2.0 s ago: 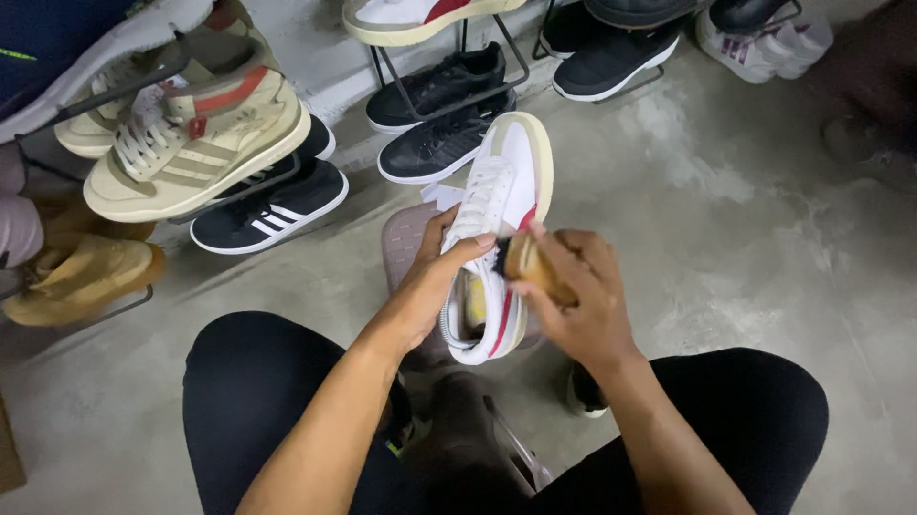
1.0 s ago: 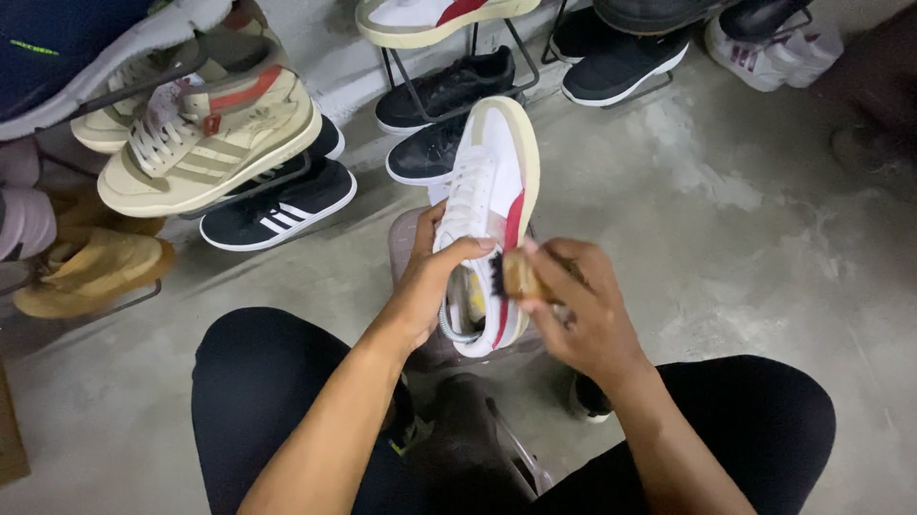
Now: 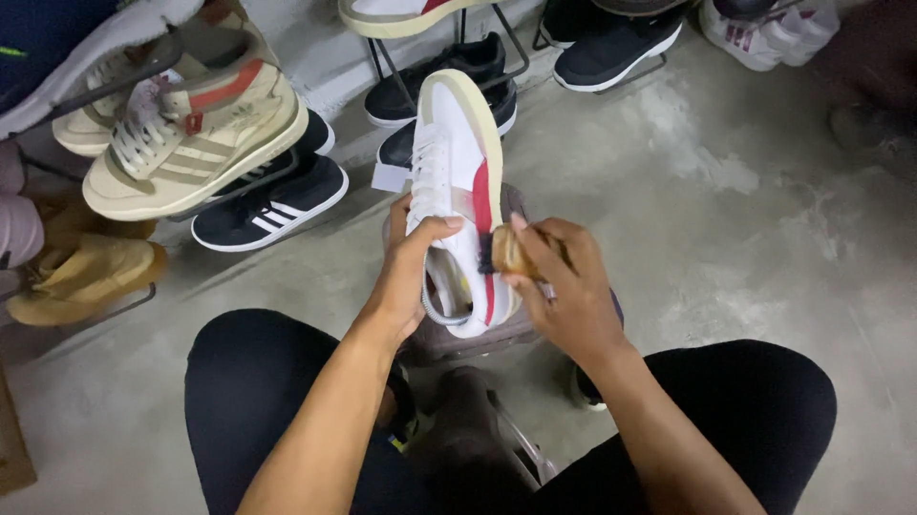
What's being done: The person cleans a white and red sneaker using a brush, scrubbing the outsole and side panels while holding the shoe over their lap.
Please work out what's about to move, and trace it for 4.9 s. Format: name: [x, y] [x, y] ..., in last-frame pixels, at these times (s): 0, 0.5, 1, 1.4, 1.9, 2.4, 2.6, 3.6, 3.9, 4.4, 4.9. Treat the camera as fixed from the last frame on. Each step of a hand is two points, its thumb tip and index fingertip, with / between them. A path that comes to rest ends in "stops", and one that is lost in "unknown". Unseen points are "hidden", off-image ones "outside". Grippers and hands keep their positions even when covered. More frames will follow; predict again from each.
wooden shoe brush: [517, 252] [523, 242] [521, 246] [505, 274] [509, 277] [518, 269] [534, 252] [542, 256] [547, 251] [556, 249] [567, 256]
left hand: [462, 215]/[432, 188] [455, 210]/[435, 186] [453, 215]/[441, 201] [446, 203]/[430, 196] [450, 202]/[435, 195] [438, 201]/[424, 200] [445, 202]/[426, 191] [485, 227]/[429, 182] [484, 230]/[434, 184] stops
right hand: [507, 269]/[517, 217] [515, 255]/[527, 207] [514, 260]/[525, 209] [497, 295]/[504, 242] [496, 297]/[504, 247] [504, 280]/[513, 234] [518, 258]/[530, 216] [527, 253]/[536, 214] [533, 250]/[540, 214] [532, 255]/[547, 212] [542, 260]/[557, 219]

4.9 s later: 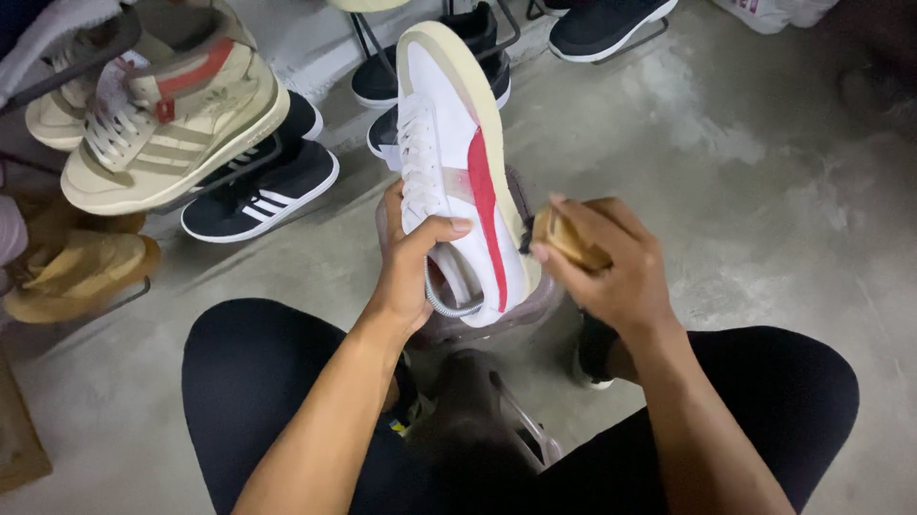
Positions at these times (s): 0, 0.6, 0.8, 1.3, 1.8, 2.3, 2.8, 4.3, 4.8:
white and red sneaker: [457, 175] [462, 178] [461, 176] [464, 180] [469, 185] [471, 187] [470, 183] [477, 185] [479, 189]
left hand: [476, 222]/[433, 172] [485, 224]/[446, 177] [480, 227]/[441, 174] [469, 230]/[434, 177] [480, 228]/[444, 175] [483, 229]/[448, 178] [482, 220]/[448, 169] [483, 231]/[450, 178] [486, 233]/[451, 177]
right hand: [537, 245]/[551, 201] [532, 239]/[548, 195] [538, 249]/[555, 204] [546, 236]/[560, 193] [544, 235]/[560, 193] [539, 246]/[554, 200] [537, 257]/[553, 207] [560, 242]/[562, 197] [553, 247]/[551, 200]

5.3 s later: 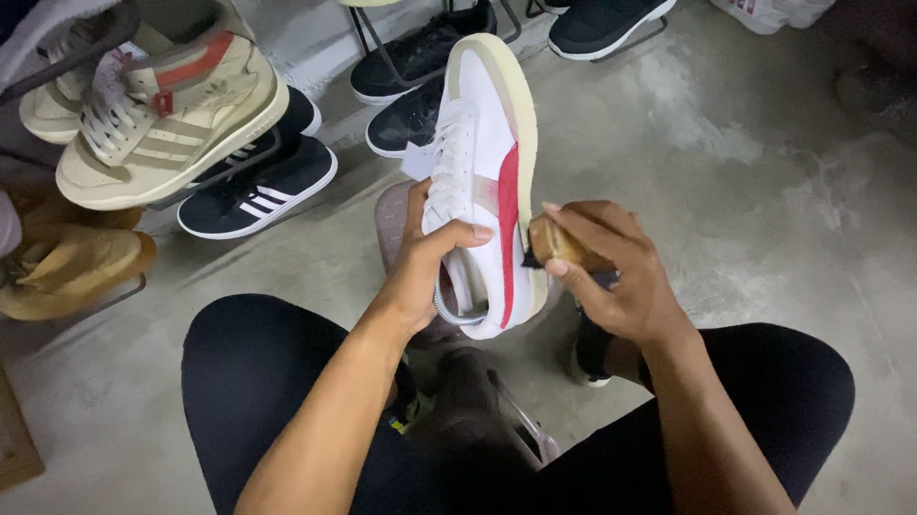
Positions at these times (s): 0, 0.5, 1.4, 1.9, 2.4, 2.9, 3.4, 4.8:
white and red sneaker: [483, 186] [483, 188] [482, 194] [500, 183] [621, 216] [671, 287] [613, 341] [579, 75]
wooden shoe brush: [563, 246] [566, 247] [558, 238] [584, 240] [707, 293] [766, 364] [713, 379] [606, 109]
left hand: [496, 231]/[459, 174] [484, 218]/[460, 175] [485, 218]/[458, 182] [524, 181]/[475, 148] [655, 239]/[577, 173] [702, 301]/[628, 236] [633, 358]/[572, 288] [596, 49]/[554, 47]
right hand: [550, 257]/[551, 203] [552, 266]/[553, 212] [542, 250]/[549, 198] [565, 248]/[578, 195] [667, 291]/[707, 234] [718, 359]/[778, 303] [664, 377]/[719, 320] [605, 110]/[627, 78]

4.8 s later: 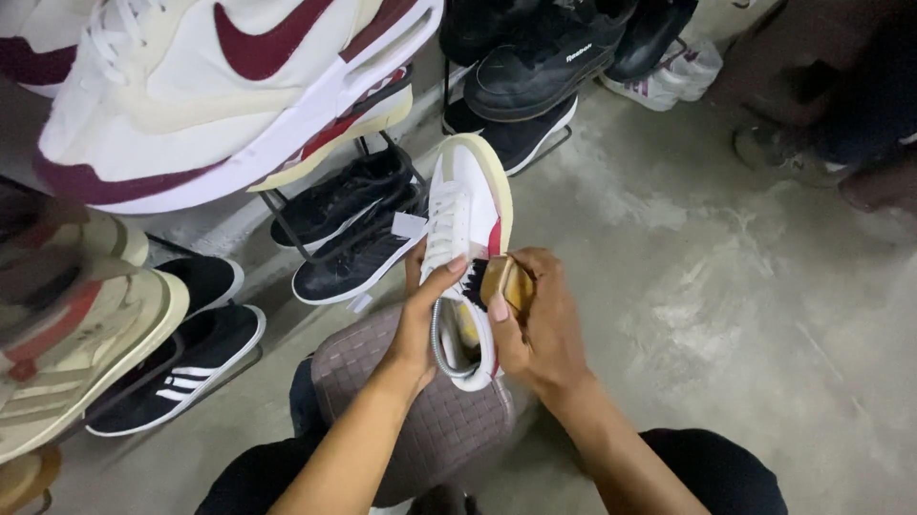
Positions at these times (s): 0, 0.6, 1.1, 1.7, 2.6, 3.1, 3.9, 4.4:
white and red sneaker: [468, 257] [470, 277] [475, 286] [479, 296] [469, 289] [460, 286] [477, 298] [485, 295]
wooden shoe brush: [502, 285] [523, 285] [516, 309] [519, 298] [517, 301] [494, 326] [529, 318] [530, 344]
left hand: [473, 250]/[445, 223] [477, 277]/[444, 242] [480, 288]/[452, 254] [474, 289]/[457, 266] [475, 294]/[447, 267] [460, 292]/[431, 266] [480, 303]/[450, 277] [477, 285]/[479, 266]
right hand: [498, 292]/[516, 248] [506, 293]/[533, 249] [501, 327]/[522, 278] [505, 317]/[524, 262] [502, 321]/[520, 261] [476, 351]/[487, 289] [522, 337]/[536, 287] [515, 366]/[530, 305]

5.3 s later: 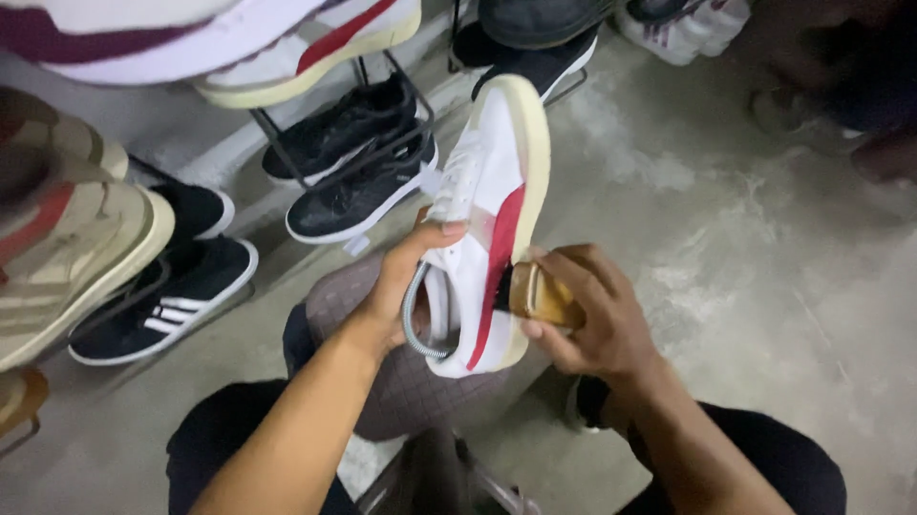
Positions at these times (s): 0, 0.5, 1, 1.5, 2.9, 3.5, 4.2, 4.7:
white and red sneaker: [480, 229] [473, 231] [474, 237] [478, 240] [478, 229] [466, 228] [476, 240] [477, 247]
wooden shoe brush: [537, 293] [550, 247] [559, 236] [553, 227] [551, 231] [514, 278] [508, 279] [534, 239]
left hand: [467, 216]/[488, 217] [457, 220]/[463, 206] [467, 244]/[472, 221] [475, 252]/[462, 213] [486, 254]/[440, 196] [438, 193]/[457, 198] [488, 229]/[467, 206] [492, 234]/[466, 209]
right hand: [522, 321]/[536, 254] [538, 261]/[557, 205] [552, 260]/[577, 208] [542, 249]/[570, 199] [543, 242]/[559, 191] [499, 306]/[513, 239] [495, 303]/[507, 238] [519, 248]/[541, 196]

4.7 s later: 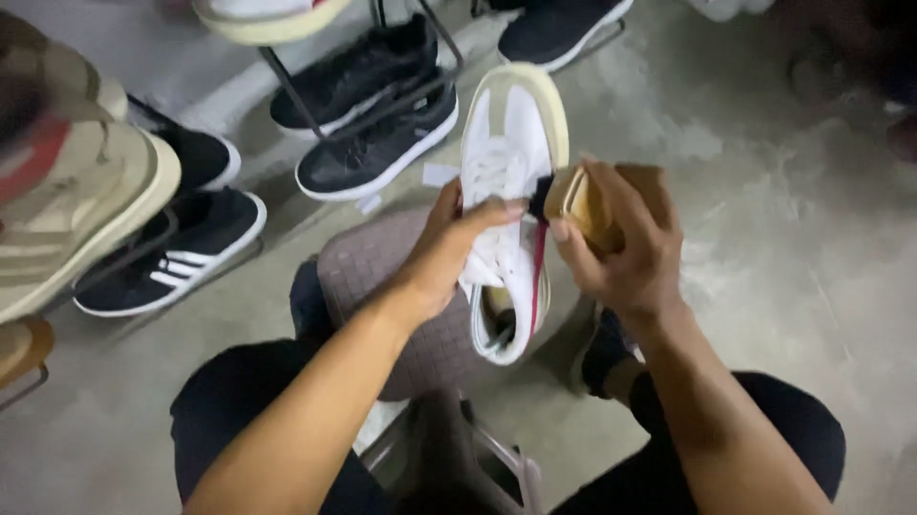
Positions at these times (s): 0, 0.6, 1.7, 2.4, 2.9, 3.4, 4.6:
wooden shoe brush: [576, 205] [558, 216] [555, 189] [567, 193] [565, 197] stops
left hand: [533, 197]/[496, 169] [540, 167]/[491, 164] [531, 187]/[493, 186] [553, 178]/[500, 171] [550, 189]/[493, 171] [543, 169]/[493, 168] [554, 166]/[510, 164]
right hand: [558, 214]/[587, 157] [540, 234]/[558, 170] [540, 209]/[563, 141] [548, 213]/[575, 144] [540, 222]/[576, 151] stops

